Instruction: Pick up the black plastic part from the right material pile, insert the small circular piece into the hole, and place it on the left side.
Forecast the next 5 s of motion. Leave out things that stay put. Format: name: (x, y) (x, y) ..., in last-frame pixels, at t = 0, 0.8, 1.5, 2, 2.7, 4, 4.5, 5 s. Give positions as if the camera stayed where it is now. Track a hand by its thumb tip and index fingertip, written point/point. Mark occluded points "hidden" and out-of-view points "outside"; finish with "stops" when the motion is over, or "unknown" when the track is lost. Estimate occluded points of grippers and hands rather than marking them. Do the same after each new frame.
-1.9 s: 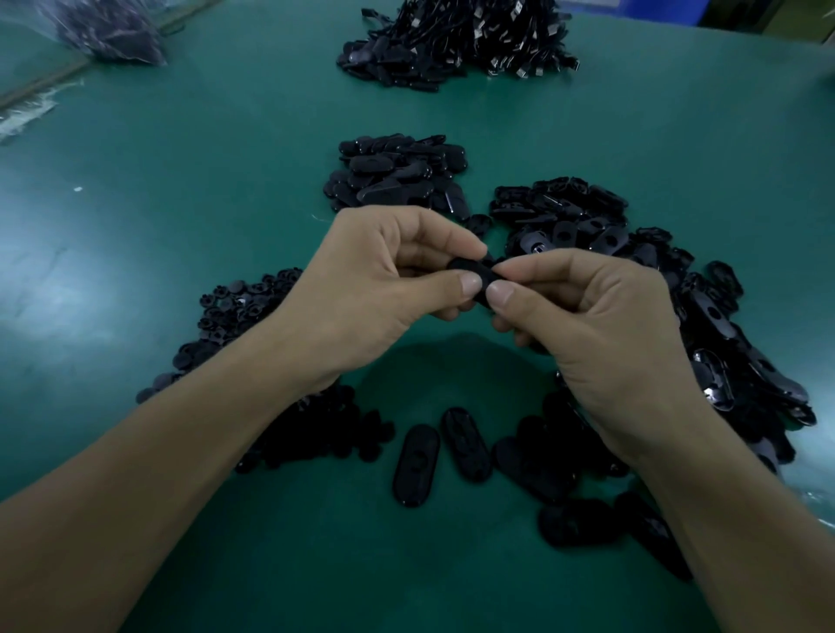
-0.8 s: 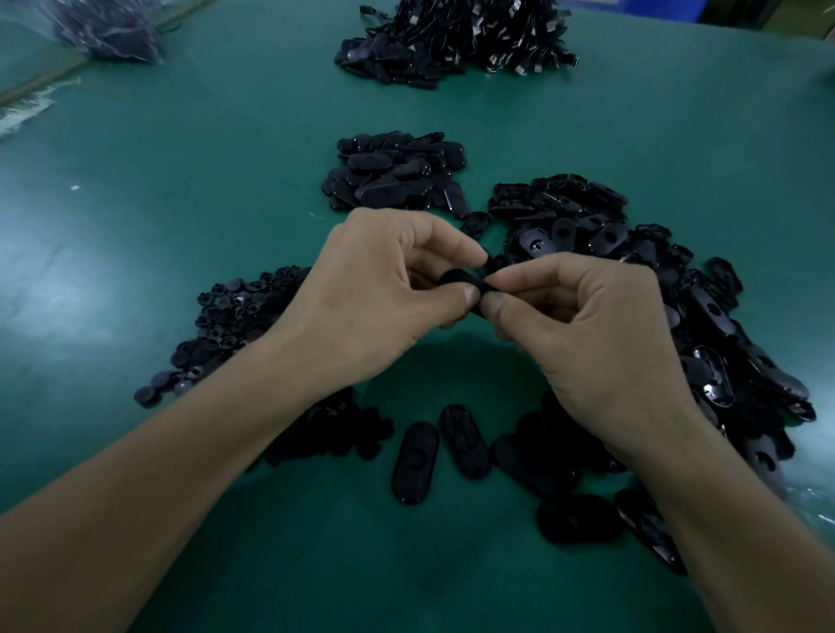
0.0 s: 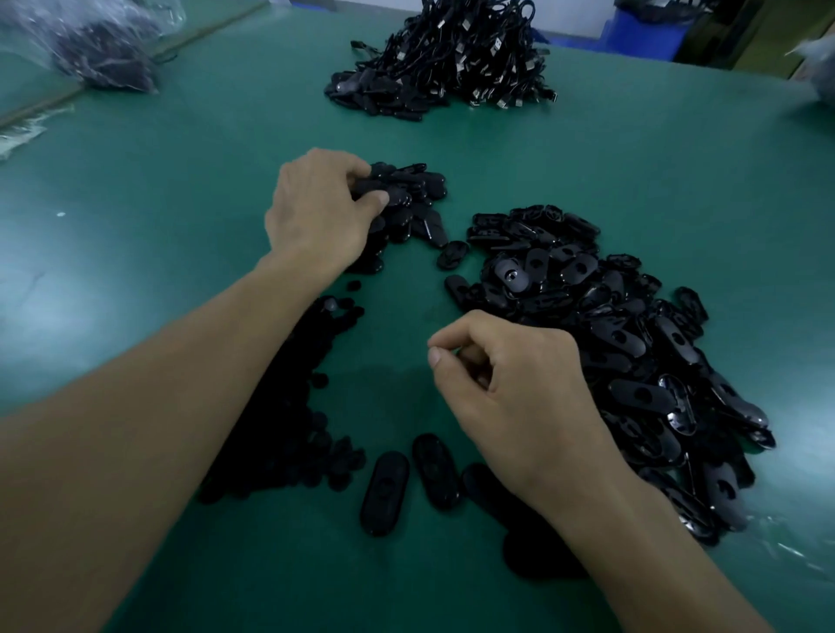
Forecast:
black oval plastic shell: (459, 291) (449, 305) (381, 240) (408, 252) (446, 291) (452, 309) (455, 313) (445, 310)
left hand: (382, 183)/(372, 171) (461, 302)/(455, 291) (382, 233)/(391, 224) (404, 254)/(415, 235) (442, 294)/(438, 284) (450, 291)/(468, 285) (454, 325)/(482, 298) (456, 316)/(464, 277)
right hand: (432, 349)/(429, 362) (437, 349)/(434, 356) (342, 397)/(308, 356) (423, 345)/(413, 357) (467, 297)/(468, 291) (470, 296)/(474, 297) (468, 315)/(499, 324) (470, 308)/(461, 296)

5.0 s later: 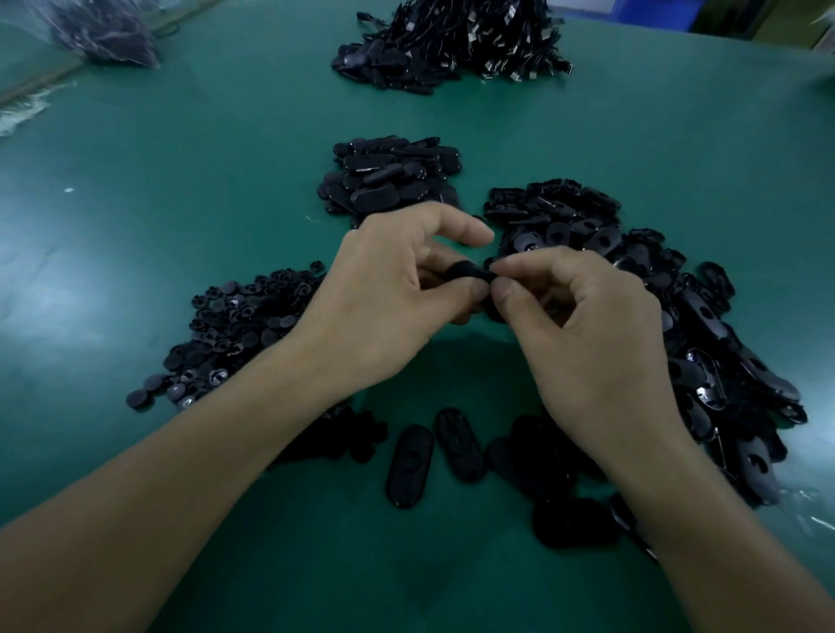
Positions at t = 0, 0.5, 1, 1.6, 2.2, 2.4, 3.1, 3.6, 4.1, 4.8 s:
black oval plastic shell: (474, 277) (477, 275) (480, 280) (466, 279) (387, 167) (401, 167) stops
black oval plastic shell: (472, 226) (472, 226) (472, 226) (472, 226) (472, 226) (472, 226) (471, 229) (481, 260) (461, 271) (362, 190)
left hand: (478, 288)/(488, 246) (479, 291)/(476, 262) (481, 292)/(482, 266) (463, 283)/(458, 262) (396, 164)/(379, 150) (421, 153)/(416, 153) (460, 219)/(445, 228) (454, 242)/(471, 256) (475, 257)/(483, 238) (363, 173)/(363, 170)
right hand: (494, 280)/(485, 266) (485, 285)/(492, 276) (486, 288)/(497, 287) (489, 294)/(481, 268) (446, 325)/(444, 339) (444, 326)/(443, 341) (450, 327)/(446, 337) (491, 276)/(483, 255) (488, 277)/(490, 228) (359, 329)/(352, 260)

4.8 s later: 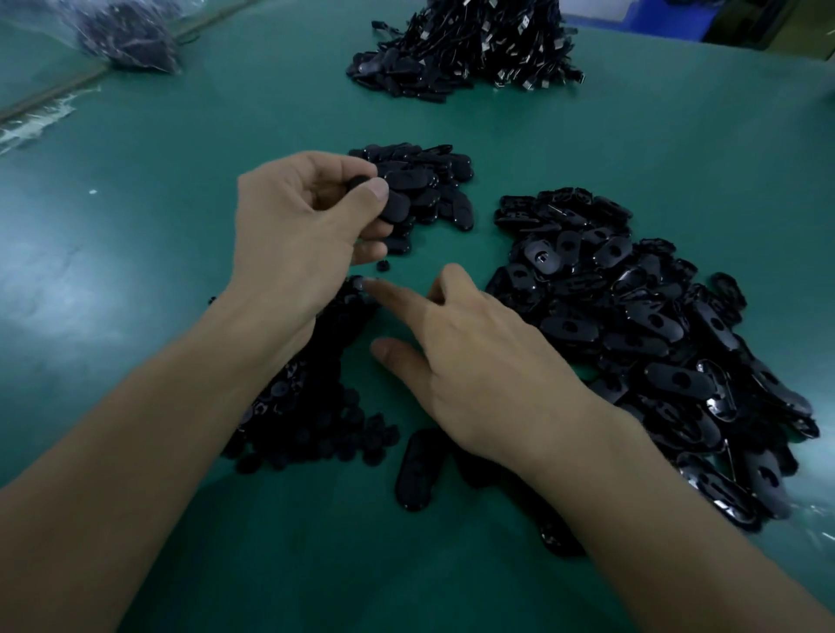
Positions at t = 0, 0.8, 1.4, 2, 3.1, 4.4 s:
black oval plastic shell: (380, 200) (403, 205) (436, 235) (426, 222) (448, 244) (482, 259)
small black round cap: hidden (370, 328) (446, 291) (454, 303) (464, 347) (520, 256)
left hand: (379, 181)/(379, 179) (398, 199)/(386, 194) (426, 232)/(419, 222) (417, 220)/(409, 209) (433, 247)/(436, 232) (470, 270)/(472, 242)
right hand: (371, 334)/(366, 266) (365, 327)/(372, 317) (448, 290)/(450, 300) (518, 281)/(501, 272) (479, 335)/(448, 324) (521, 263)/(525, 250)

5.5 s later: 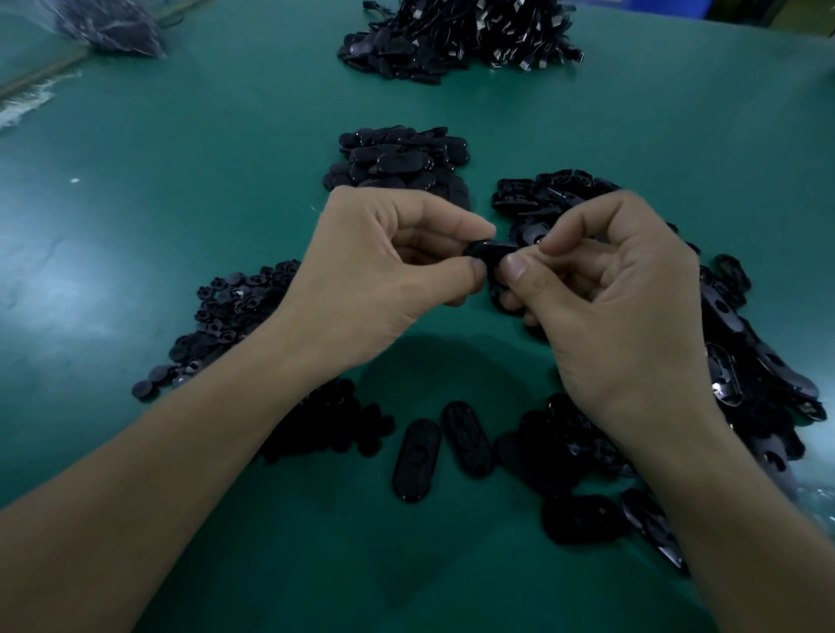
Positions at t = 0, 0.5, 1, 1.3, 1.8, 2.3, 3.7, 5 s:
black oval plastic shell: (492, 253) (467, 227) (471, 225) (477, 225) (491, 243) (497, 256) (471, 263) (478, 273)
small black round cap: (502, 265) (501, 255) (520, 234) (518, 236) (509, 245) hidden hidden hidden
left hand: (486, 274)/(488, 239) (453, 237)/(456, 212) (457, 235)/(461, 209) (462, 236)/(466, 209) (483, 254)/(491, 223) (494, 280)/(496, 250) (483, 279)/(490, 240) (487, 274)/(486, 250)
right hand: (502, 255)/(549, 250) (501, 258)/(495, 241) (525, 251)/(523, 238) (522, 250)/(524, 236) (513, 244)/(518, 234) (504, 259)/(541, 248) (491, 272)/(494, 250) (485, 282)/(496, 279)

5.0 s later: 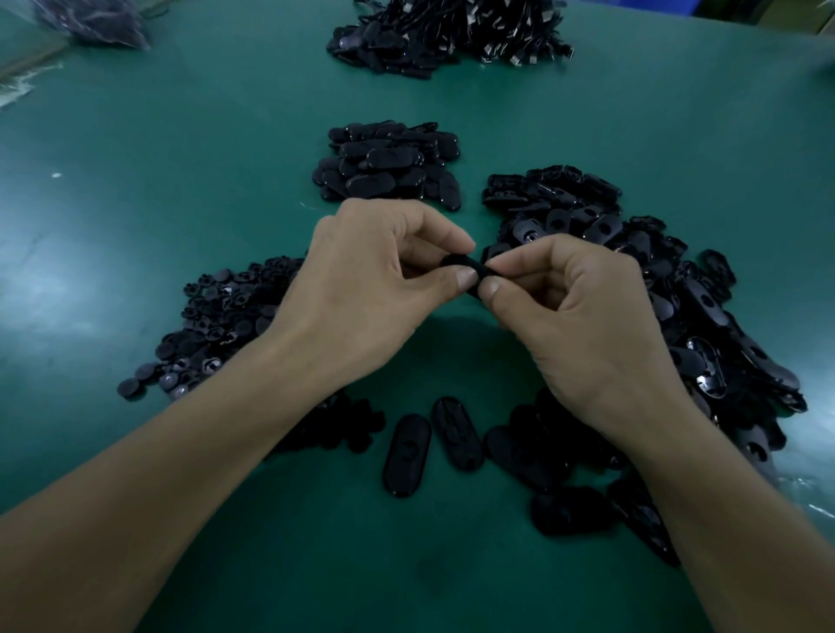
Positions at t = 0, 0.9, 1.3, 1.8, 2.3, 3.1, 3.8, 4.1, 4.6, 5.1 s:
black oval plastic shell: (467, 270) (425, 191) (387, 166) (362, 181) stops
black oval plastic shell: hidden (496, 259) (496, 259) (502, 249) (508, 238) (473, 260) (413, 223) (395, 207) (407, 195) (452, 234)
small black round cap: (374, 323) (374, 323) (374, 323) (374, 323) (374, 323) (374, 323) (374, 323) (374, 323) (396, 339) (475, 268)
left hand: (477, 270)/(476, 247) (428, 184)/(432, 181) (401, 151)/(395, 134) (528, 233)/(541, 211) (533, 233)/(517, 224) (472, 271)/(479, 243) (406, 230)/(407, 234) (394, 203)/(387, 224) (404, 190)/(407, 205) (452, 241)/(455, 239)
right hand: (475, 279)/(486, 276) (490, 286)/(485, 299) (465, 301)/(470, 321) (470, 304)/(470, 314) (467, 308)/(472, 321) (494, 280)/(502, 234) (502, 298)/(497, 263) (395, 340)/(384, 287) (391, 335)/(388, 332) (482, 269)/(468, 275)

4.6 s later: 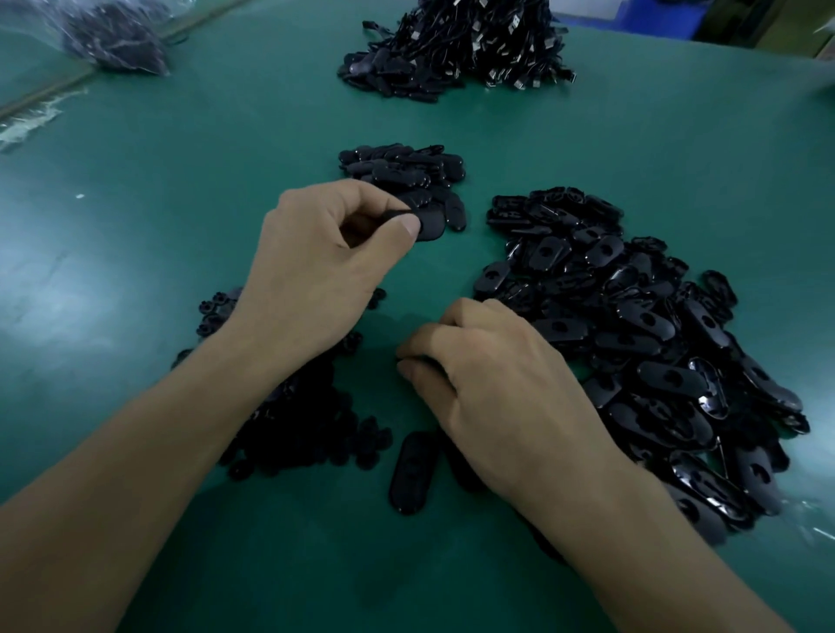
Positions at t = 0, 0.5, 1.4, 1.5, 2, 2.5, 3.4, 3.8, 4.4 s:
black oval plastic shell: (415, 223) (457, 261) (468, 256) (469, 258) (473, 264) (483, 279) (445, 283) (466, 283) (466, 288)
small black round cap: (402, 358) (479, 290) (497, 263) (498, 264) (503, 268) hidden hidden hidden hidden
left hand: (412, 214)/(414, 229) (457, 263)/(460, 261) (460, 273)/(474, 256) (460, 275)/(477, 259) (464, 282)/(478, 257) (481, 297)/(493, 276) (455, 288)/(457, 278) (469, 290)/(479, 293) (472, 293)/(457, 280)
right hand: (398, 353)/(395, 350) (486, 290)/(473, 296) (497, 272)/(509, 257) (496, 272)/(507, 259) (491, 272)/(514, 257) (487, 279)/(533, 282) (465, 313)/(457, 306) (484, 291)/(474, 268) (476, 296)/(476, 291)

